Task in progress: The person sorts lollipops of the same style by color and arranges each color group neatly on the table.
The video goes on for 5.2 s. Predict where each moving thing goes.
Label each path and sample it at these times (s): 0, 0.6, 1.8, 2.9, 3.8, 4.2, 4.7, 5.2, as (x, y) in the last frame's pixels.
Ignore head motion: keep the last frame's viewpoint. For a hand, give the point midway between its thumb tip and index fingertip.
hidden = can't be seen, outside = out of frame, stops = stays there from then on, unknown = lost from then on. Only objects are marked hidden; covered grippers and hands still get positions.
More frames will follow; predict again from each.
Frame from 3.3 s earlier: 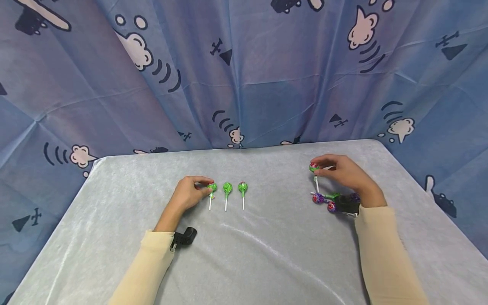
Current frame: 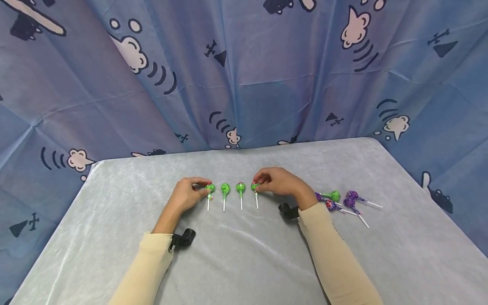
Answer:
green lollipop: (335, 196) hidden (335, 195) (333, 181) (330, 180) (336, 176) (331, 178) (331, 179)
right hand: (263, 186) (288, 179) (340, 197) (341, 181) (339, 180) (344, 176) (339, 178) (337, 179)

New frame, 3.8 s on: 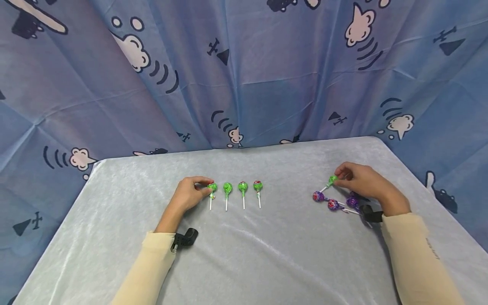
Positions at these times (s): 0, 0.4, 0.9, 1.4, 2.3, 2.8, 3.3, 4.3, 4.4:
green lollipop: (333, 180) (339, 176) (334, 178) (334, 179) (339, 173) (329, 171) (303, 163) (280, 175) (278, 176)
right hand: (342, 180) (347, 175) (342, 178) (340, 178) (345, 173) (335, 171) (311, 164) (287, 175) (286, 176)

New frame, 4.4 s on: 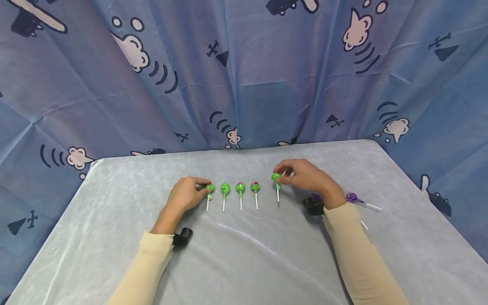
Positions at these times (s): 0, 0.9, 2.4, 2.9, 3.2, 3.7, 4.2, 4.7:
purple lollipop: (315, 198) (315, 198) (315, 198) (315, 198) (315, 198) (314, 198) (315, 189) (313, 186)
right hand: (283, 177) (279, 184) (291, 179) (312, 186) (316, 193) (322, 199) (321, 192) (320, 187)

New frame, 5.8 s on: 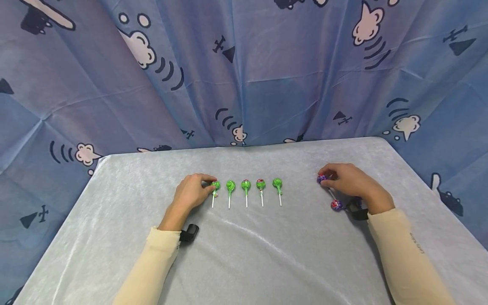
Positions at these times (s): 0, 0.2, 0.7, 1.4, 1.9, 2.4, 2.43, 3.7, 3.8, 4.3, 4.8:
purple lollipop: (322, 180) (323, 179) (323, 179) (323, 179) (324, 179) (325, 180) (325, 180) (330, 174) (330, 174) (316, 169) (290, 169)
right hand: (327, 180) (330, 180) (330, 179) (327, 179) (329, 179) (331, 179) (331, 179) (335, 173) (335, 173) (323, 170) (298, 170)

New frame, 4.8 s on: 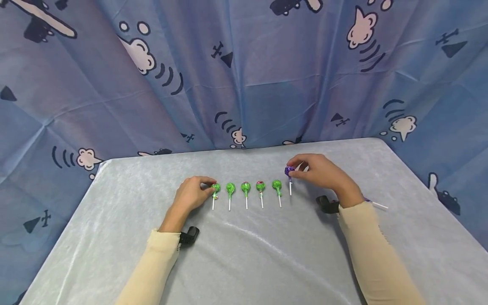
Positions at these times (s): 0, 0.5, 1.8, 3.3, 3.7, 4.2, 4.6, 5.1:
purple lollipop: (289, 170) (269, 175) (229, 195) (214, 213) stops
right hand: (297, 171) (276, 176) (236, 195) (223, 213) (223, 214) (228, 209) (252, 195) (307, 183)

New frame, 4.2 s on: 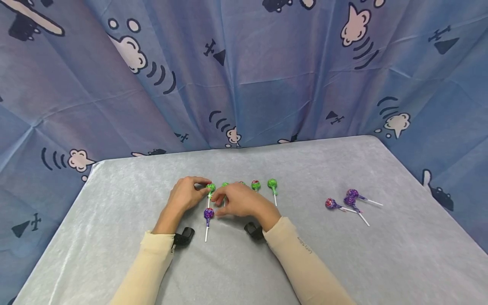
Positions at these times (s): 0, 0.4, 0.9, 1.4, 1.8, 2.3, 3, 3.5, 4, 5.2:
purple lollipop: (352, 194) (352, 194) (352, 194) (352, 194) (352, 194) (351, 193) (345, 182) (343, 178) (343, 178) (340, 179)
right hand: (223, 209) (247, 195) (302, 182) (338, 181) (354, 186) (356, 196) (349, 185) (347, 180) stops

